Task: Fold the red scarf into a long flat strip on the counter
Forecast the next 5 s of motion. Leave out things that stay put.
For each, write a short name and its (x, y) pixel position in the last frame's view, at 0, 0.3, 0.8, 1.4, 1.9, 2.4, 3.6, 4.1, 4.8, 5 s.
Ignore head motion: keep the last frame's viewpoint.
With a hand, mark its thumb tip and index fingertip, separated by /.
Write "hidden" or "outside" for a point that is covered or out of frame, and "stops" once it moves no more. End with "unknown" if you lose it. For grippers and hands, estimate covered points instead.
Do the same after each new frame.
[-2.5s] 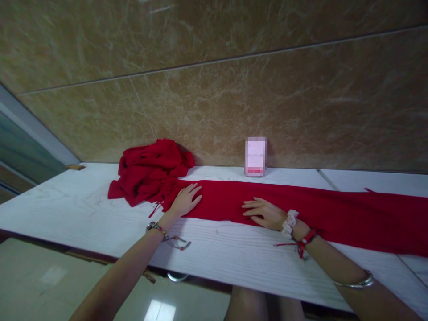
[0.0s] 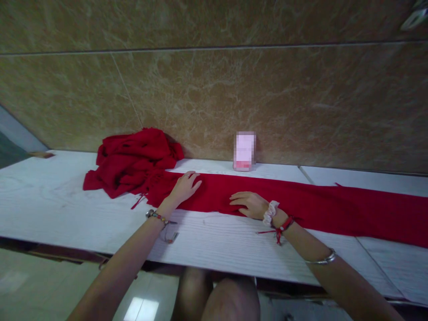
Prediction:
long red fringed scarf: (298, 204) (297, 203) (290, 201) (284, 197) (286, 197) (285, 197) (286, 201) (285, 200) (286, 199) (284, 203)
left hand: (198, 183)/(199, 177) (206, 189)/(206, 181) (216, 193)/(219, 187) (218, 212)/(222, 206) (209, 206)/(218, 205) (219, 216)/(225, 207) (251, 216)/(255, 205) (250, 217)/(255, 207) (247, 223)/(257, 216) (258, 218)/(265, 213)
right hand: (239, 208)/(228, 206) (239, 210)/(227, 207) (240, 209)/(229, 205) (251, 206)/(239, 201) (253, 206)/(240, 206) (248, 220)/(237, 215) (275, 216)/(265, 207) (283, 216)/(273, 216) (286, 225)/(288, 229) (285, 213)/(280, 207)

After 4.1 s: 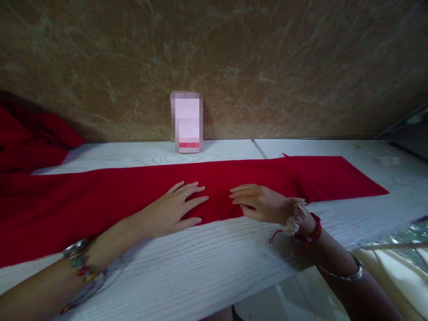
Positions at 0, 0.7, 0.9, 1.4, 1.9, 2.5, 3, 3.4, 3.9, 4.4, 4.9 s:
left hand: (201, 220)/(208, 201) (196, 231)/(211, 214) (210, 221)/(219, 207) unknown
right hand: (240, 206)/(229, 207) (244, 218)/(246, 222) (242, 201)/(236, 194) (247, 210)/(236, 184) (258, 210)/(239, 187) unknown

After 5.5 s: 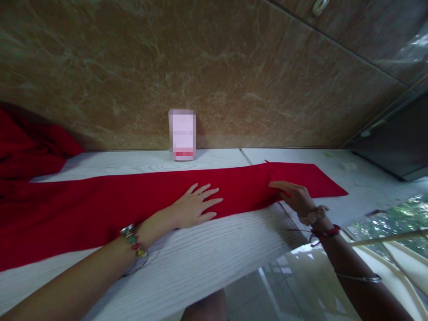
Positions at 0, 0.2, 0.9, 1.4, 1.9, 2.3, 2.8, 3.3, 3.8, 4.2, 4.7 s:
right hand: (278, 191)/(266, 189) (276, 199)/(264, 197) (282, 205)/(273, 194) (247, 196)/(241, 184) (250, 208)/(242, 192) (258, 206)/(245, 202) (257, 200)/(251, 202) (264, 201)/(257, 203) (263, 201)/(256, 205) (253, 200)/(248, 203) (184, 195)/(181, 183)

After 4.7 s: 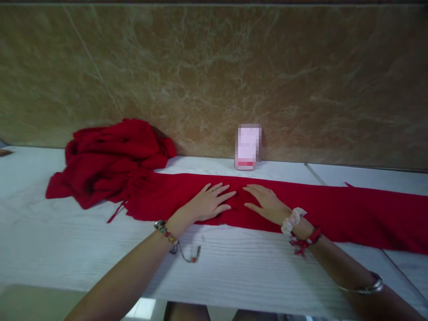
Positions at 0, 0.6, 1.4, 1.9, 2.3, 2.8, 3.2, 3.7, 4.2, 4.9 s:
long red fringed scarf: (304, 207) (298, 207) (290, 205) (292, 206) (294, 209) (298, 209) (299, 210) stops
left hand: (231, 207)/(235, 193) (234, 209)/(236, 193) (226, 201)/(227, 186) (186, 185)/(187, 176) (205, 205)/(208, 184) (202, 212)/(204, 192) (204, 217)/(211, 207) (198, 199)/(205, 193) (198, 196)/(202, 197) (190, 197)/(198, 200)
right hand: (245, 201)/(241, 189) (243, 202)/(241, 191) (238, 217)/(231, 202) (211, 215)/(206, 201) (219, 210)/(217, 194) (219, 223)/(212, 206) (232, 210)/(219, 205) (227, 206)/(225, 186) (225, 201)/(222, 203) (223, 207)/(216, 201)

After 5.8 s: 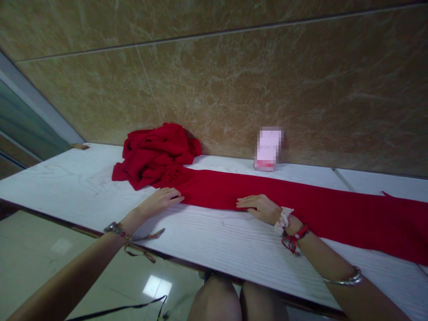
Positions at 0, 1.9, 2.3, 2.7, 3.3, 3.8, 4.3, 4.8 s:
long red fringed scarf: (324, 213) (331, 218) (329, 219) (337, 220) stops
left hand: (171, 199)/(183, 199) (198, 196)/(201, 181) (209, 192)/(212, 181) (210, 193)/(215, 184) (192, 174)/(195, 172) (200, 180)/(203, 178) (201, 186)/(210, 181) (211, 187)/(206, 177)
right hand: (247, 209)/(233, 210) (391, 222)/(390, 210) unknown

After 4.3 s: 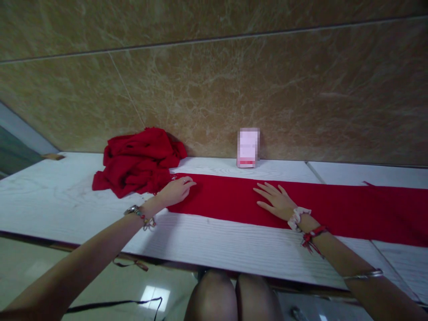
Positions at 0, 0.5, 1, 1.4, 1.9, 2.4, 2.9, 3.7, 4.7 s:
left hand: (186, 188)/(195, 183) (196, 188)/(191, 179) (199, 180)/(194, 172) (182, 197)/(185, 190) (168, 199)/(176, 197) (175, 183)/(180, 184) (150, 179)/(159, 174) (161, 194)/(163, 195) (159, 190)/(164, 190)

